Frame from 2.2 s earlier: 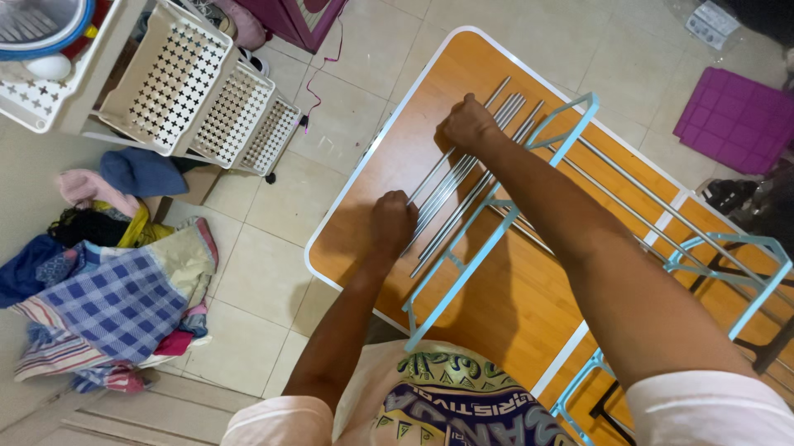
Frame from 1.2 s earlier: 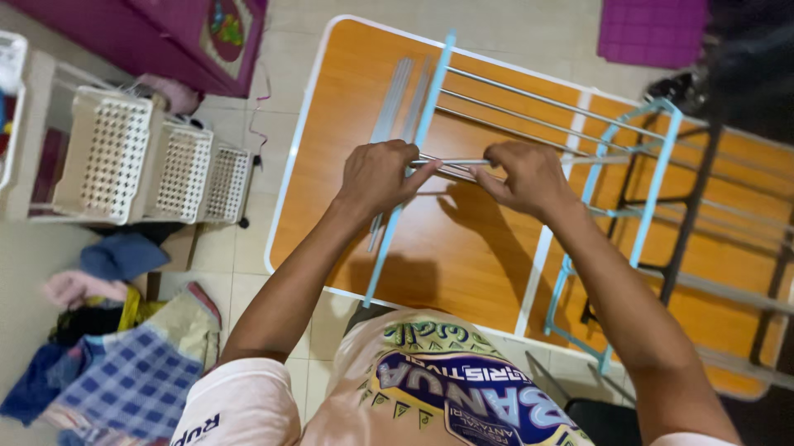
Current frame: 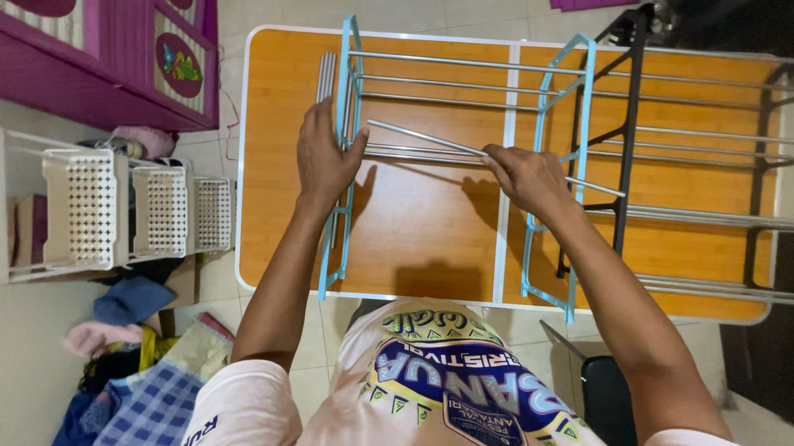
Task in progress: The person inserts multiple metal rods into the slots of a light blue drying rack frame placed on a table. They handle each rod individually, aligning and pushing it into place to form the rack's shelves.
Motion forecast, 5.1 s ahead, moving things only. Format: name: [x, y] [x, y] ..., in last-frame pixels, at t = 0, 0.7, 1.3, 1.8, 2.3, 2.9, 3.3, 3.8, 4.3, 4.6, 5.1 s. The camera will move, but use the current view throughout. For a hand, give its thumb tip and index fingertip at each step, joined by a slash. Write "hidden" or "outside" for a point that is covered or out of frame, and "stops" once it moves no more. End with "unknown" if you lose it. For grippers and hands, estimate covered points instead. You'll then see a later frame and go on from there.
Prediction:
silver metal rod: [495, 157] [470, 150] [459, 150] [460, 142] [459, 145] [472, 143] [472, 143] [475, 144] [469, 144] [466, 143] [462, 141]
left hand: [364, 130]/[328, 98] [340, 143]/[335, 125] [337, 145]/[334, 127] [338, 147]/[334, 128] [341, 150]/[333, 132] [383, 145]/[354, 107] [456, 152]/[447, 113] [505, 161]/[502, 123] [546, 160]/[538, 136] [549, 155]/[530, 156] [546, 152]/[528, 154]
right hand: [486, 160]/[489, 154] [449, 151]/[449, 146] [441, 151]/[442, 146] [438, 146]/[440, 139] [435, 149]/[441, 145] [472, 149]/[485, 118] [570, 147]/[601, 125] [569, 157]/[597, 143] [574, 157]/[574, 153] stops

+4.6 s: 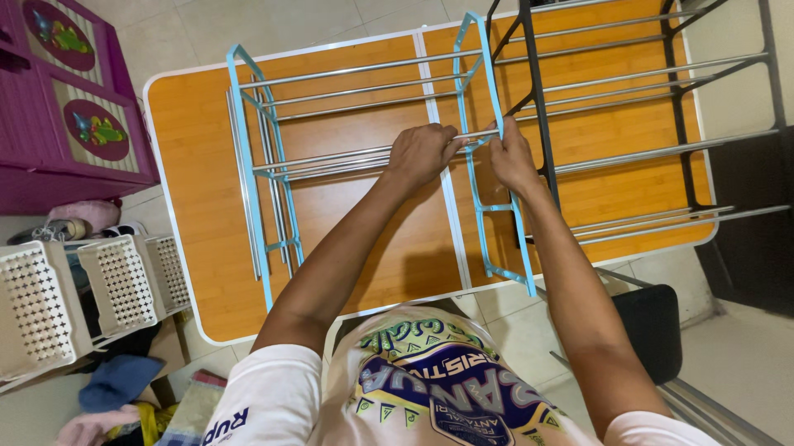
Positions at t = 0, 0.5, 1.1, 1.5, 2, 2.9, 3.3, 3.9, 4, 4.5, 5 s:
left hand: [465, 141]/[449, 145] [461, 138]/[446, 144] [461, 139]/[447, 145] [461, 141]/[447, 146] [459, 141]/[447, 144] [461, 138]/[446, 142] [454, 145]/[447, 124] [373, 171]/[350, 137] [352, 178]/[326, 144] [228, 234]/[193, 217] [218, 270]/[199, 261]
right hand: [496, 138]/[493, 132] [493, 135]/[490, 128] [493, 136]/[490, 130] [493, 135]/[490, 130] [491, 137]/[488, 134] [486, 134]/[486, 127] [484, 130]/[502, 100] [464, 138]/[490, 105] [444, 144]/[470, 107] [298, 176]/[291, 133] [211, 184]/[193, 177]

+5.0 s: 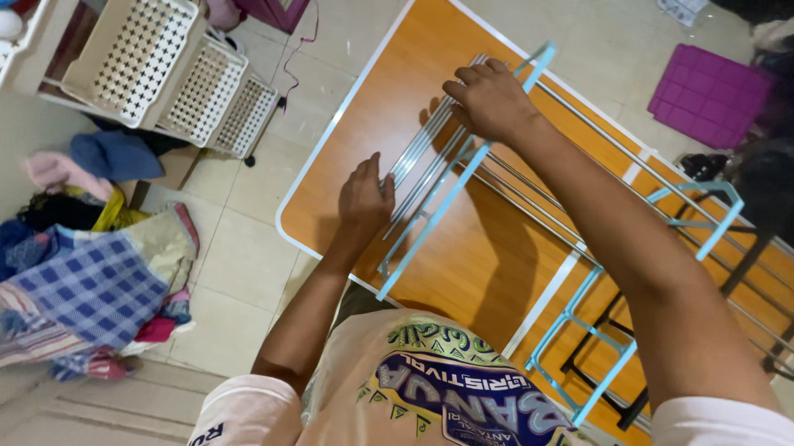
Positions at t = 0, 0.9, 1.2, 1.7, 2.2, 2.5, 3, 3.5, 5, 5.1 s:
silver metal rod: hidden [431, 131] [434, 112] [522, 118] [592, 235] [592, 263] [563, 286] [536, 288] [534, 256] [536, 256]
left hand: [389, 177]/[377, 155] [396, 183]/[388, 185] [387, 170]/[382, 174] [468, 126]/[433, 141] [562, 221]/[508, 205] [557, 243]/[508, 226] [535, 253]/[495, 249] [511, 248]/[481, 252] [478, 178]/[465, 201] [472, 178]/[459, 202]
right hand: [459, 111]/[450, 92] [430, 121]/[432, 119] [442, 123]/[447, 111] [540, 122]/[551, 122] [583, 242]/[600, 251] [583, 263]/[597, 272] [542, 273]/[547, 277] [514, 270]/[521, 280] [513, 246]/[521, 256] [513, 245]/[522, 256]

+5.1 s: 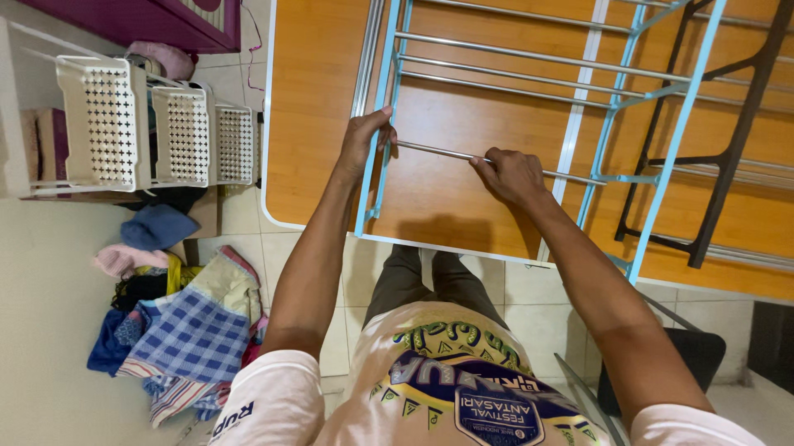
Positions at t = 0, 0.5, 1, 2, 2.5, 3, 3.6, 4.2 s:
left hand: [386, 109]/[387, 140] [361, 98]/[377, 138] [368, 100]/[383, 122] [357, 104]/[364, 123] [361, 100]/[363, 124] [356, 98]/[372, 110] [436, 152]/[431, 135] [554, 186]/[550, 175]
right hand: [472, 161]/[489, 168] [470, 160]/[486, 167] [468, 160]/[486, 167] [465, 163]/[485, 165] [462, 160]/[480, 164] [482, 158]/[496, 140] [563, 195]/[601, 176] [602, 204]/[636, 197]

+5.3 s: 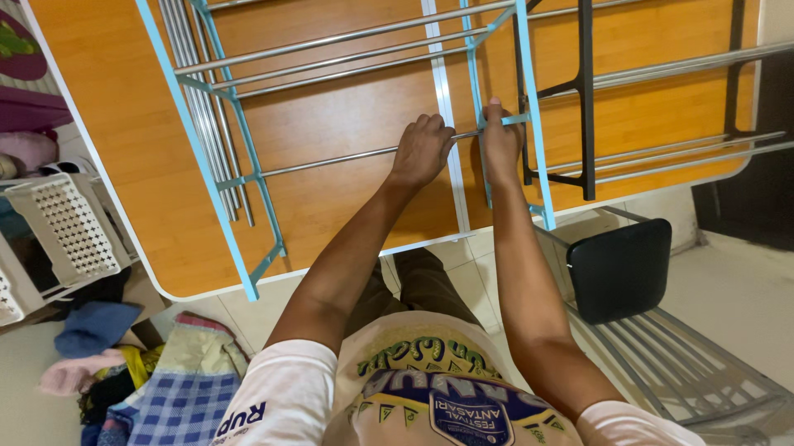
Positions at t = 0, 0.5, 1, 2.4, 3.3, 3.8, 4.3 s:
silver metal rod: [371, 154] [369, 154] [368, 154] [363, 154] [362, 154] [350, 178] [350, 178]
left hand: [453, 141]/[451, 138] [449, 139]/[449, 135] [450, 137]/[448, 135] [450, 140]/[447, 137] [449, 150]/[446, 125] [383, 201]/[370, 172] [293, 237]/[242, 198]
right hand: [496, 100]/[482, 114] [498, 99]/[484, 116] [494, 102]/[483, 117] [490, 108]/[476, 117] [479, 127]/[494, 110] [452, 164]/[465, 141] [364, 163]/[387, 113]

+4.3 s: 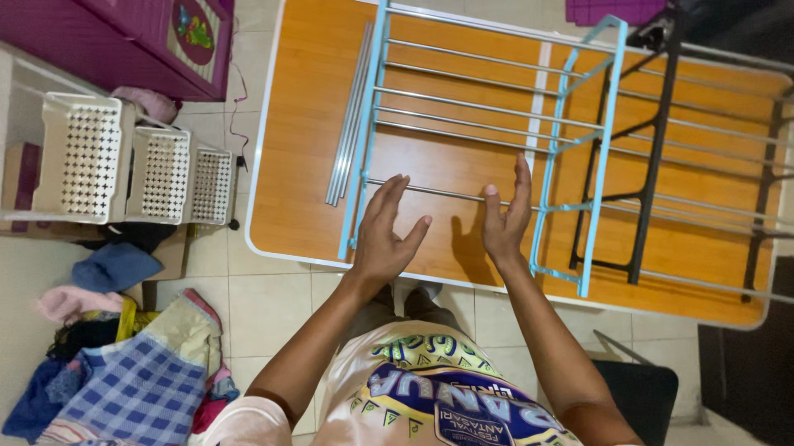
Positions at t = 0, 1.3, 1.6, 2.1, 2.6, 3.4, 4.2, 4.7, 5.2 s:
silver metal rod: hidden [352, 129] [353, 124] [341, 125] [305, 89] [460, 159] [486, 209] [480, 201] [469, 204]
left hand: [428, 218]/[407, 174] [331, 187]/[321, 181] [331, 188]/[325, 192] [319, 187]/[318, 188] [266, 154]/[265, 175] [386, 165]/[351, 166] [422, 195]/[404, 193] [333, 176]/[307, 145] [342, 162]/[343, 160]
right hand: [490, 186]/[522, 157] [344, 114]/[344, 107] [338, 133]/[332, 122] [331, 144]/[327, 130] [310, 92]/[306, 80] [455, 167]/[483, 172] [450, 208]/[454, 203] [448, 198]/[453, 197] [430, 203]/[439, 206]

